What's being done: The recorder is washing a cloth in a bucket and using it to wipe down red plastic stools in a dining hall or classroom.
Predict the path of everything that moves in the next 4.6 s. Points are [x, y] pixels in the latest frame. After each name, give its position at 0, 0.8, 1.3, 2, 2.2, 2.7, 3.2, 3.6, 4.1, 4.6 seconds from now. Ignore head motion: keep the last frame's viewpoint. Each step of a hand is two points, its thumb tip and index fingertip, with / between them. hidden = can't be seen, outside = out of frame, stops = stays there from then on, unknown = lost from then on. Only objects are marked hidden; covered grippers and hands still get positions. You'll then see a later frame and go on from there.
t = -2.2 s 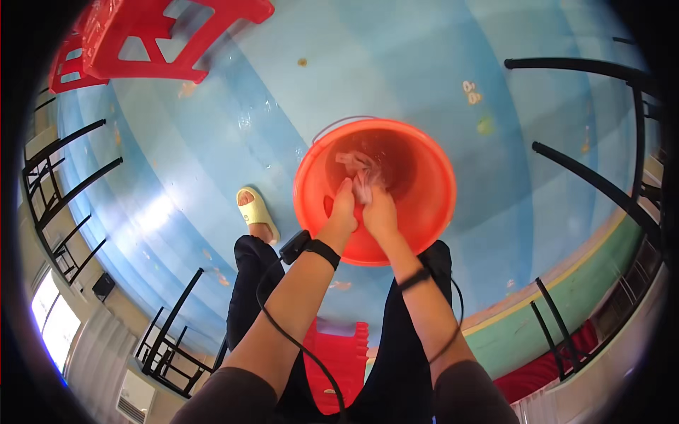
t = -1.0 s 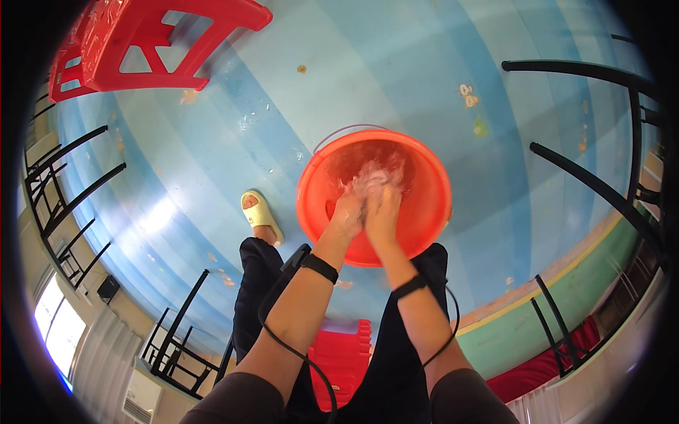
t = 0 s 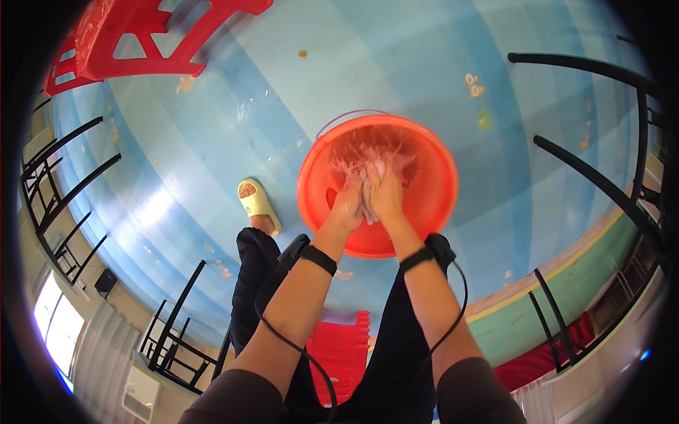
pale pink cloth: [368, 182] [348, 198] [356, 172] [364, 176] [361, 168] [351, 203] [354, 179] [354, 203] [361, 173] [358, 198]
left hand: [355, 174]/[368, 170] [357, 184]/[359, 182] [355, 177]/[355, 172] [366, 181]/[368, 171] [358, 177]/[357, 172] [352, 169]/[351, 166] [350, 186]/[343, 176] [338, 176]/[346, 176] [354, 177]/[350, 168] [336, 171]/[353, 173]
right hand: [371, 167]/[381, 161] [341, 221]/[352, 205] [382, 170]/[380, 159] [374, 167]/[379, 165] [386, 159]/[393, 158] [354, 230]/[363, 217] [381, 167]/[379, 151] [356, 213]/[358, 203] [381, 160]/[386, 155] [364, 216]/[373, 213]

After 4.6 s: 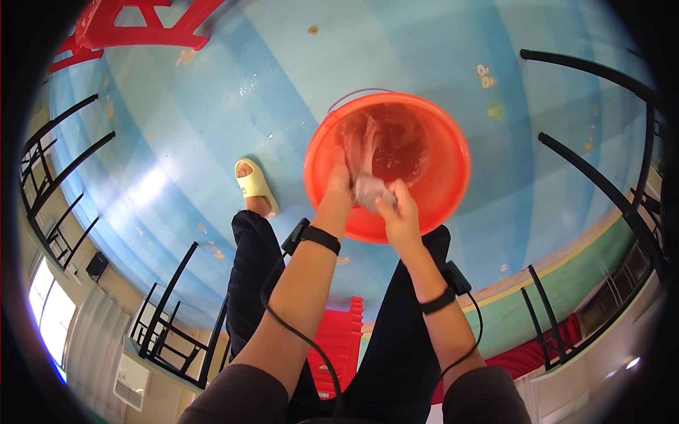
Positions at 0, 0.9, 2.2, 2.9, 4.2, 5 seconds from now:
pale pink cloth: [366, 180] [369, 153] [375, 199] [378, 144] [383, 189] [405, 206]
left hand: [343, 151]/[361, 154] [368, 161]/[367, 160] [353, 151]/[365, 152] [367, 153]/[359, 153] [405, 216]/[379, 168] [391, 193]/[422, 200]
right hand: [373, 199]/[383, 196] [378, 169]/[380, 163] [386, 200]/[392, 188] [394, 159]/[399, 154] [375, 166]/[382, 159] [417, 165]/[404, 155]

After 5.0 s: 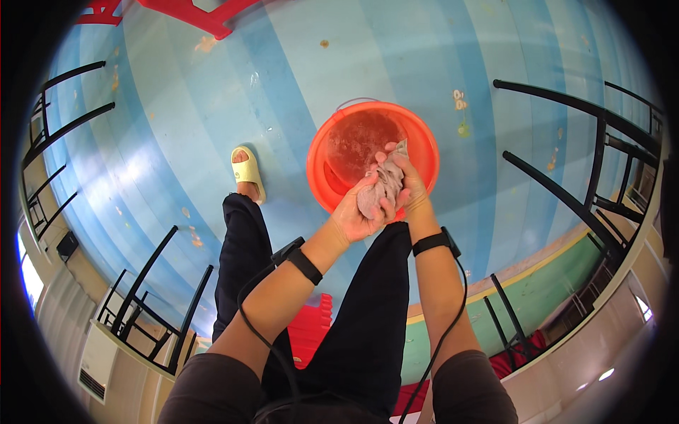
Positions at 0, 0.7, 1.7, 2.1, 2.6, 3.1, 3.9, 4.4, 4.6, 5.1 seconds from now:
pale pink cloth: [383, 185] [371, 156] [388, 205] [383, 197] [379, 188] [316, 200] hidden hidden hidden hidden
left hand: [373, 174]/[396, 183] [354, 196]/[362, 182] [408, 223]/[403, 218] [363, 199]/[371, 198] [381, 203]/[362, 194] [290, 181]/[299, 193] unknown
right hand: [394, 153]/[384, 147] [362, 158]/[374, 153] [367, 179]/[377, 183] [348, 173]/[351, 175] [384, 166]/[379, 171] [380, 189]/[357, 160] unknown

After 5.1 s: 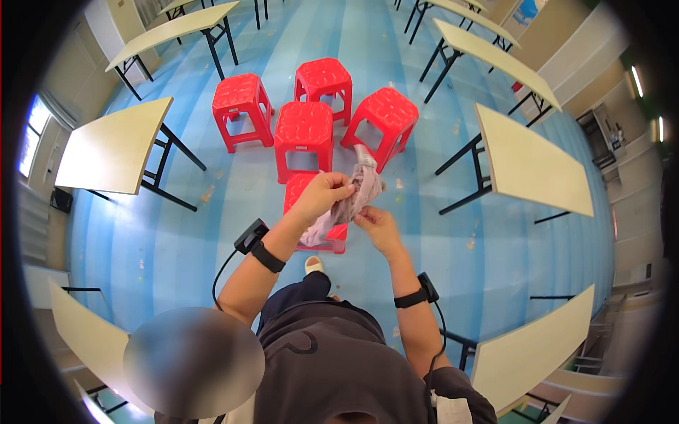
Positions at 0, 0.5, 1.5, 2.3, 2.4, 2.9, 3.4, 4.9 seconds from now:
pale pink cloth: [352, 196] [346, 147] [325, 200] [337, 213] [330, 210] [246, 251] hidden hidden
red plastic stool: [313, 214] [313, 214] [313, 214] [306, 227] [293, 226] [187, 323] [100, 358] hidden
left hand: [352, 188]/[352, 192] [323, 132]/[315, 123] [312, 244]/[302, 239] [291, 252]/[302, 247] [285, 255]/[296, 251] [177, 307]/[191, 318] [117, 337]/[125, 353] unknown
right hand: [355, 218]/[354, 211] [375, 131]/[369, 132] [361, 197]/[352, 191] [337, 195]/[331, 187] [330, 191]/[319, 181] [241, 247]/[230, 245] [146, 301]/[127, 288] unknown

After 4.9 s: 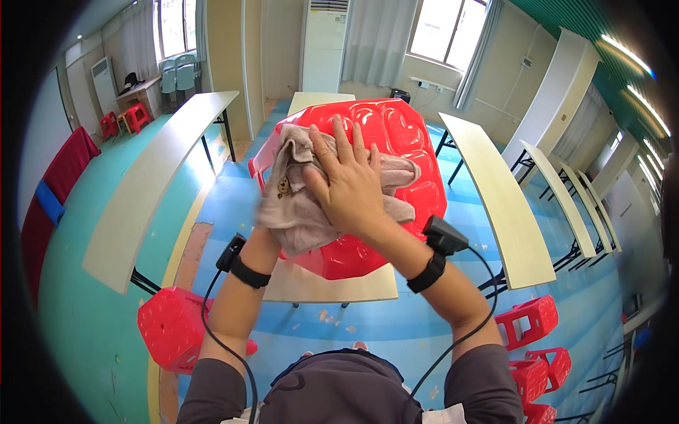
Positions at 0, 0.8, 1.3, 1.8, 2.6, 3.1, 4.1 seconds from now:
pale pink cloth: [302, 196] [394, 107] [380, 224] [379, 243] [436, 222] [371, 260] [393, 223]
red plastic stool: [355, 185] [349, 193] [361, 185] [359, 185] [347, 207] [332, 209] [326, 215]
left hand: [284, 149]/[327, 139] [286, 160]/[316, 157] [301, 176]/[330, 171] [319, 177]/[345, 174] [305, 241]/[323, 231] [299, 271]/[312, 262] [273, 260]/[274, 253]
right hand: [321, 169]/[318, 129] [396, 103]/[398, 92] [379, 230]/[387, 212] [364, 250]/[377, 228] [420, 225]/[430, 209] [364, 268]/[362, 255] [401, 233]/[398, 228]

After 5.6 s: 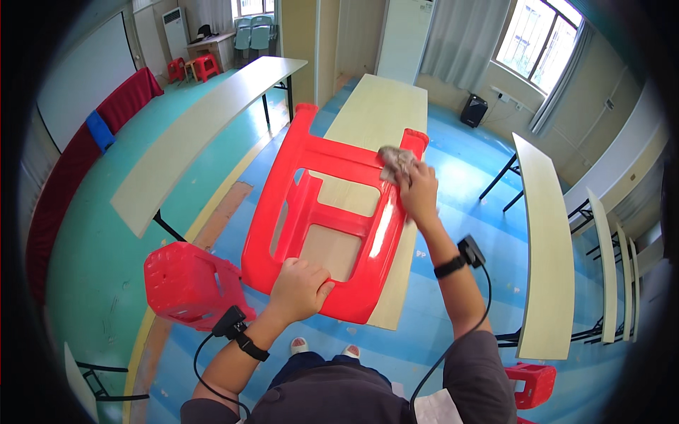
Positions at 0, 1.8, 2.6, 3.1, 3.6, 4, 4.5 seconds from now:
pale pink cloth: [396, 164] [355, 166] [377, 167] [353, 148] [292, 224] [343, 213] [373, 256]
red plastic stool: [334, 217] [340, 210] [352, 220] [338, 219] [348, 208] [379, 218] [397, 224]
left hand: [331, 285]/[324, 281] [360, 277]/[350, 278] [377, 289]/[368, 287] [379, 275]/[370, 273] [359, 264]/[356, 246] [289, 224]/[291, 210] [361, 249]/[376, 228]
right hand: [402, 170]/[406, 160] [319, 165]/[312, 158] [376, 150]/[371, 138] [339, 118]/[331, 119] [292, 256]/[278, 257] [329, 236]/[311, 234] [356, 297]/[344, 287]

